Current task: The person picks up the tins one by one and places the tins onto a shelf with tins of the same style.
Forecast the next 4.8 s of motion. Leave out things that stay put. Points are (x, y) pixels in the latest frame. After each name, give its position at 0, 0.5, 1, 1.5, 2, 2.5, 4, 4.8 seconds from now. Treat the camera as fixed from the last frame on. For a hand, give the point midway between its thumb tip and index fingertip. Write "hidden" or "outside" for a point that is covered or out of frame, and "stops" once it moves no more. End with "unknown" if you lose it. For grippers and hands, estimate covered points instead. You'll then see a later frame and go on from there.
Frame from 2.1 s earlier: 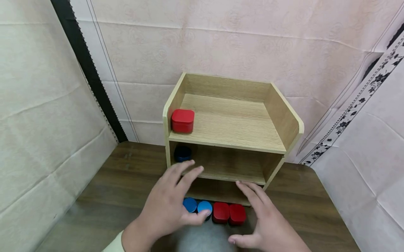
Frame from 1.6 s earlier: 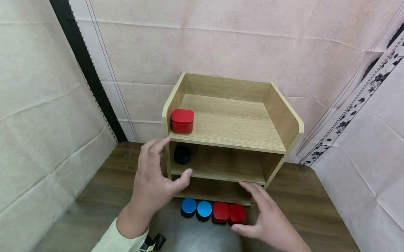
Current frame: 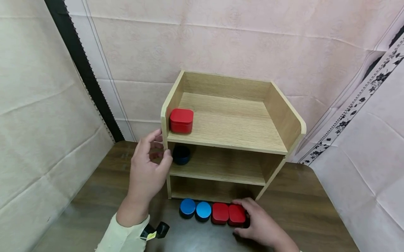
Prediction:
red square tin: (237, 215) (237, 215) (238, 213) (239, 213) (240, 205) (240, 180) (213, 123) (212, 123)
right hand: (231, 216) (232, 216) (233, 214) (234, 214) (234, 205) (235, 181) (209, 123) (207, 124)

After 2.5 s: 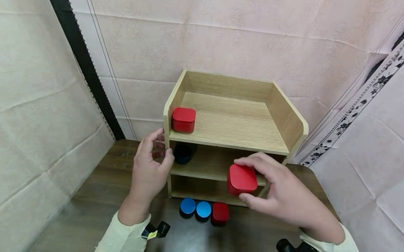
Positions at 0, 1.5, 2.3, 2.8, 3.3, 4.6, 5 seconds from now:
red square tin: (242, 180) (216, 122) stops
right hand: (236, 181) (211, 122) (209, 124) (214, 121) (232, 129) (230, 198) (226, 199)

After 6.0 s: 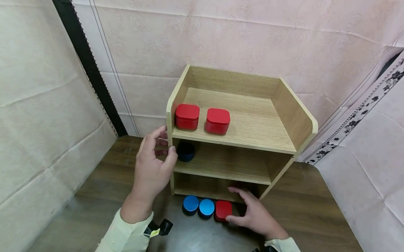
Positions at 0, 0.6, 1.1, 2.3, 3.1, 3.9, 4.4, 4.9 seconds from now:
red square tin: (223, 211) (223, 211) (223, 210) (224, 210) (228, 213) (242, 200) (258, 178) (262, 138)
right hand: (226, 203) (221, 210) (221, 212) (223, 211) (226, 214) (240, 203) (254, 179) (258, 141)

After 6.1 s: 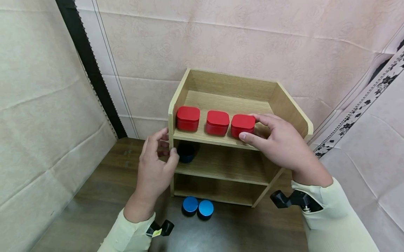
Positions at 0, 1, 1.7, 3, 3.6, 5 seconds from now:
right hand: (242, 126) (241, 125) (256, 123) (235, 193) (221, 200) (205, 206)

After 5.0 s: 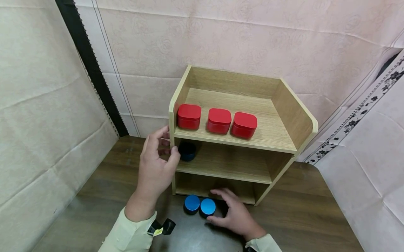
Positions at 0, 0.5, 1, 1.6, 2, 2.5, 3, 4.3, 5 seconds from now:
round blue tin: (208, 208) (208, 208) (208, 208) (208, 209) (208, 208) (207, 207) (209, 203) (213, 156) (209, 154)
right hand: (207, 205) (205, 207) (205, 209) (205, 210) (206, 208) (204, 208) (205, 203) (213, 155) (210, 152)

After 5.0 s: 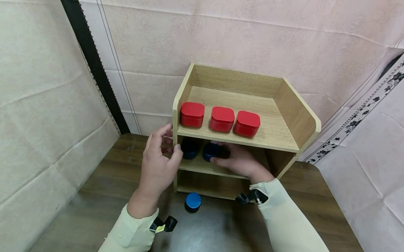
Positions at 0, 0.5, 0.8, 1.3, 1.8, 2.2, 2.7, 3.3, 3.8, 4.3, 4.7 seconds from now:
right hand: (212, 151) (211, 151) (213, 149) (219, 147) (220, 157) (220, 172) (211, 190) (201, 196) (197, 196) (196, 199) (194, 201)

